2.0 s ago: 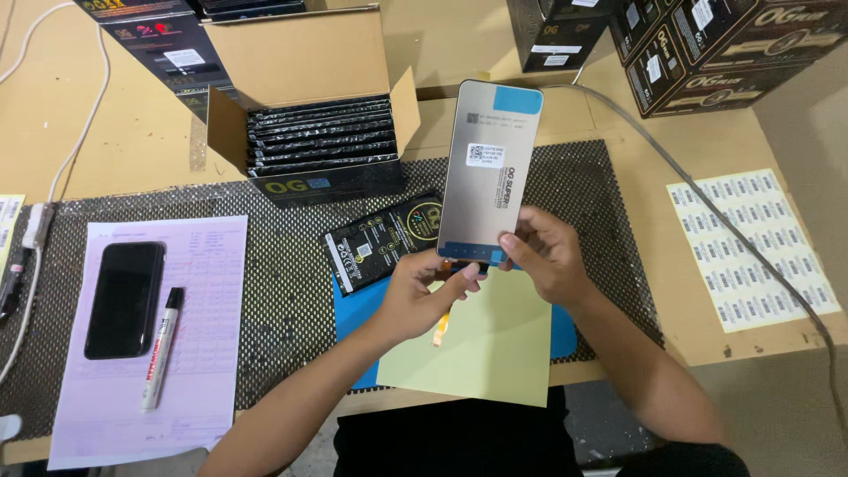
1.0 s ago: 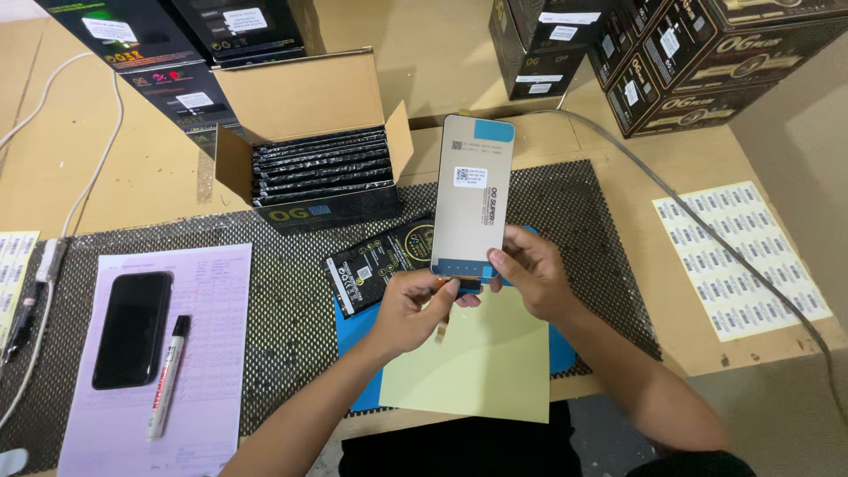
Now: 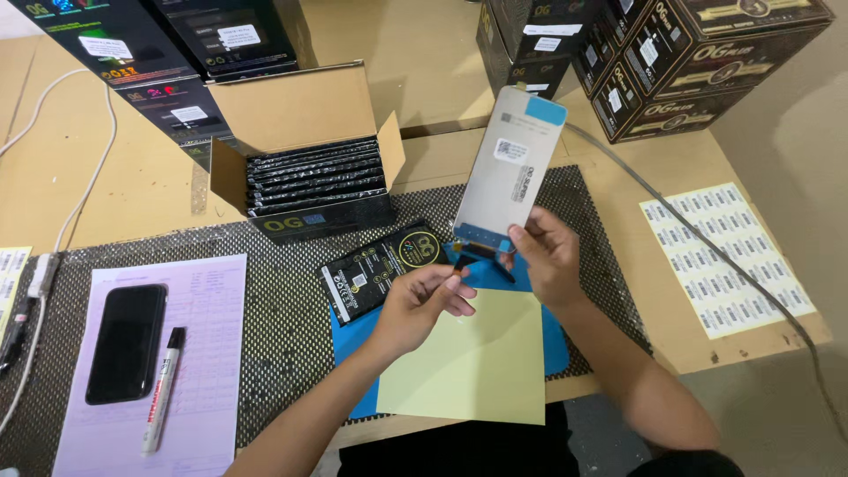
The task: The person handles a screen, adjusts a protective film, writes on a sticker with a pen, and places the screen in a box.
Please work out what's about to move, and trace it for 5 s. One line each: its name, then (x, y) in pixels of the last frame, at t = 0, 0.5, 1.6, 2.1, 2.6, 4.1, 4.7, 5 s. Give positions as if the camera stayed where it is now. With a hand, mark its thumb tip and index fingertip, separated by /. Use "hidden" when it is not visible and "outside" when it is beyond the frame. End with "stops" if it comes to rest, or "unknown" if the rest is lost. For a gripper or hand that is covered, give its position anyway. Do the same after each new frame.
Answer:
phone replacement screen: (510, 170) (541, 150) (439, 226) (449, 230) (444, 213) (417, 175) (433, 187) (436, 194)
clear printed protective film: hidden hidden hidden hidden (443, 213) (450, 246) (451, 262) (445, 267)
left hand: (458, 281)/(466, 278) (469, 301)/(460, 270) (442, 274)/(465, 274) (444, 272)/(457, 259) (396, 253)/(402, 232) (408, 250)/(394, 238) (418, 258)/(394, 227) (420, 269)/(397, 230)
right hand: (514, 229)/(505, 216) (544, 200)/(537, 187) (472, 258)/(458, 250) (462, 267)/(459, 259) (505, 214)/(508, 182) (524, 250)/(524, 245) (532, 250)/(528, 246) (521, 255)/(519, 256)

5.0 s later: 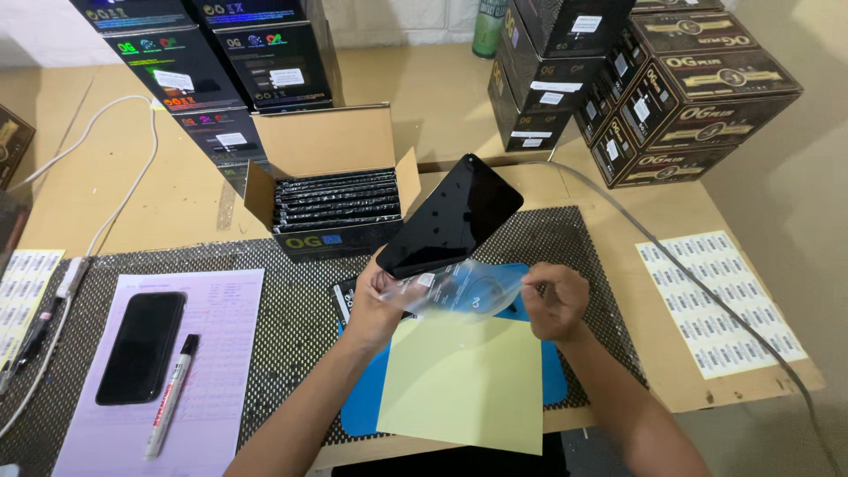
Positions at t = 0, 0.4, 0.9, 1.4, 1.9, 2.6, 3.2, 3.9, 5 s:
phone replacement screen: (449, 221) (432, 208) (442, 221) (483, 274) (482, 287) (486, 281) (456, 242) (443, 227) (423, 221)
clear printed protective film: (453, 289) (443, 283) (467, 262) (485, 272) (480, 274) (487, 273) (464, 269) (471, 288) (444, 286)
left hand: (431, 289)/(412, 251) (415, 276)/(400, 240) (429, 276)/(418, 236) (444, 299)/(452, 288) (438, 284)/(445, 283) (432, 288)/(450, 286) (431, 293)/(424, 262) (421, 299)/(405, 255) (403, 291)/(391, 269)
right hand: (524, 282)/(522, 284) (506, 291)/(502, 290) (540, 247)/(539, 252) (542, 244)/(548, 256) (540, 241)/(540, 255) (543, 244)/(544, 257) (538, 259)/(538, 268) (545, 267)/(540, 272) (517, 269)/(515, 273)

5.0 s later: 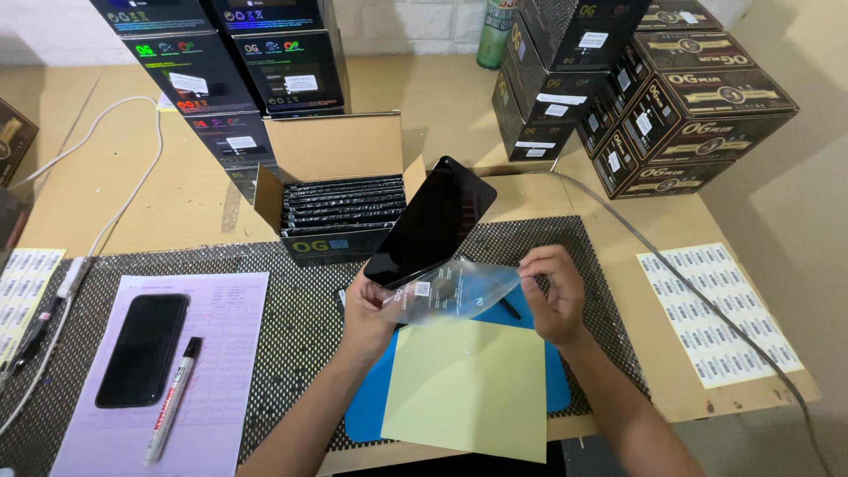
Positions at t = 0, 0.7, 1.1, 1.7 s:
phone replacement screen: (431, 225) (480, 285) (477, 306) (477, 286)
clear printed protective film: (452, 290) (481, 279) (476, 287) (485, 278)
left hand: (409, 294)/(397, 273) (445, 310)/(454, 299) (425, 290)/(443, 301) (419, 292)/(436, 298)
right hand: (525, 274)/(522, 279) (542, 254)/(549, 269) (539, 260)/(539, 270) (545, 256)/(545, 265)

